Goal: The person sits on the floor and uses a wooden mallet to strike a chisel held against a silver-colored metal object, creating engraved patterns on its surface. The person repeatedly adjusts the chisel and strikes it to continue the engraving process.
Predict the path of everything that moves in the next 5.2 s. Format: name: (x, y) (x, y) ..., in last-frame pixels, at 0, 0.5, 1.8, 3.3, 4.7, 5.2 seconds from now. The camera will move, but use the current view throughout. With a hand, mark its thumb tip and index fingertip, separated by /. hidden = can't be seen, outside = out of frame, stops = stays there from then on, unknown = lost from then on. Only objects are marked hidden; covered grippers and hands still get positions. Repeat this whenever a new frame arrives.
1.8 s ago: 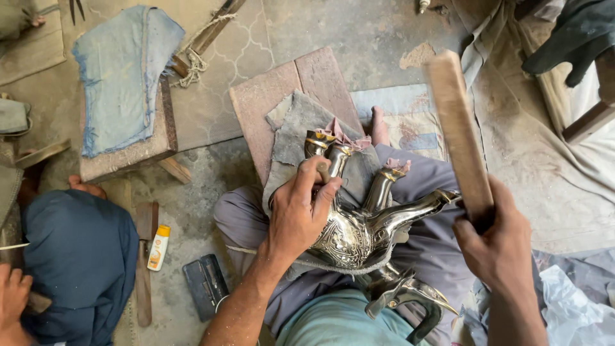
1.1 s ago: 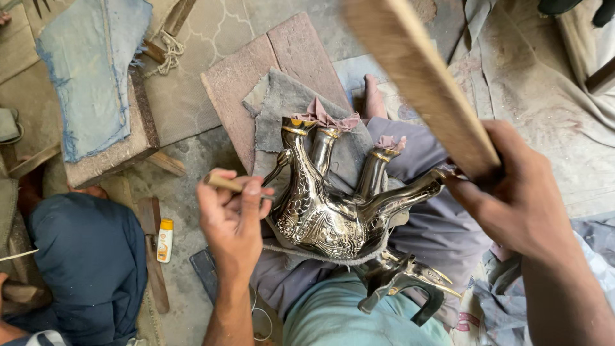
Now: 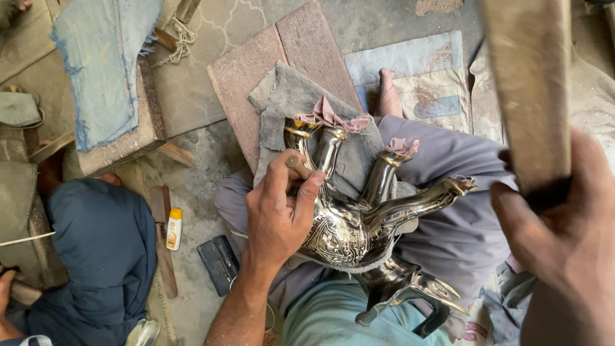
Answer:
wooden bar mallet: (529, 96) (371, 145) (350, 150) (349, 102) (395, 114) (347, 164)
small engraving chisel: (302, 170) (296, 188) (308, 195) (316, 188) (317, 195) (309, 198)
left hand: (318, 174)/(303, 156) (325, 175)/(314, 161) (328, 195)/(312, 182) (333, 194)/(320, 174) (336, 201)/(322, 182) (332, 199)/(322, 184)
right hand: (494, 187)/(531, 139) (473, 167)/(457, 122) (464, 175)/(464, 133) (448, 176)/(446, 147) (443, 203)/(477, 156) (444, 191)/(447, 155)

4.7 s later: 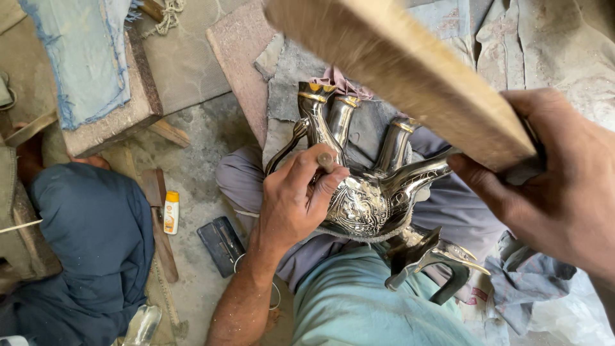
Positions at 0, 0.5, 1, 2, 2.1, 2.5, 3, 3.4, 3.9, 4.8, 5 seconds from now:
wooden bar mallet: (408, 72) (357, 131) (396, 121) (427, 146) (437, 145) (453, 124) (522, 65) (503, 93) (496, 113) (470, 161) (488, 144)
small engraving chisel: (326, 164) (318, 168) (308, 155) (319, 167) (320, 168) (325, 173) (328, 173) (331, 173) (333, 174) (323, 176) (321, 175)
left hand: (345, 170)/(331, 150) (341, 168)/(330, 153) (325, 159)/(313, 150) (341, 181)/(335, 162) (336, 179)/(326, 156) (339, 186)/(328, 164) (336, 187)/(328, 162) (339, 190)/(331, 160) (338, 191)/(335, 168) (330, 192)/(330, 156) (329, 192)/(325, 165)
right hand: (459, 164)/(496, 113) (458, 152)/(463, 114) (475, 162)/(495, 112) (503, 148)/(495, 113) (510, 144)/(495, 106) (490, 144)/(487, 123) (507, 146)/(502, 117) (507, 148)/(510, 122) (508, 139)/(506, 124) (516, 157)/(510, 136) (524, 158)/(525, 138)

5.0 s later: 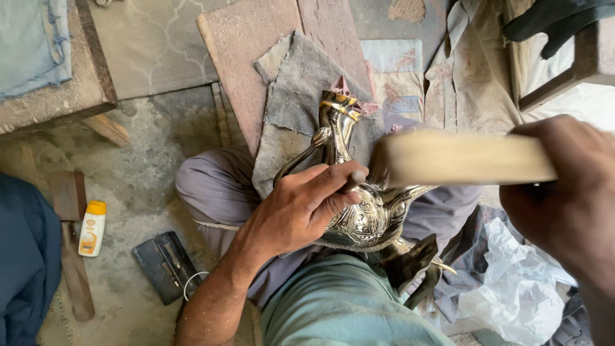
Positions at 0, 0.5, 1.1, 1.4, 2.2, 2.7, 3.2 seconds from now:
wooden bar mallet: (476, 159) (482, 149) (444, 160) (443, 169) (487, 140) (512, 100) (583, 59)
small engraving chisel: (354, 180) (321, 163) (344, 185) (344, 184) (333, 178) stops
left hand: (359, 198)/(362, 170) (340, 177)/(332, 147) (354, 200)/(349, 173) (353, 202)/(351, 177) (344, 193)/(336, 167) stops
right hand: (502, 171)/(507, 155) (491, 190)/(513, 161) (502, 179)/(514, 128) (506, 187)/(516, 152) (542, 165)/(552, 119) (513, 153)/(512, 127) (490, 133)/(499, 109)

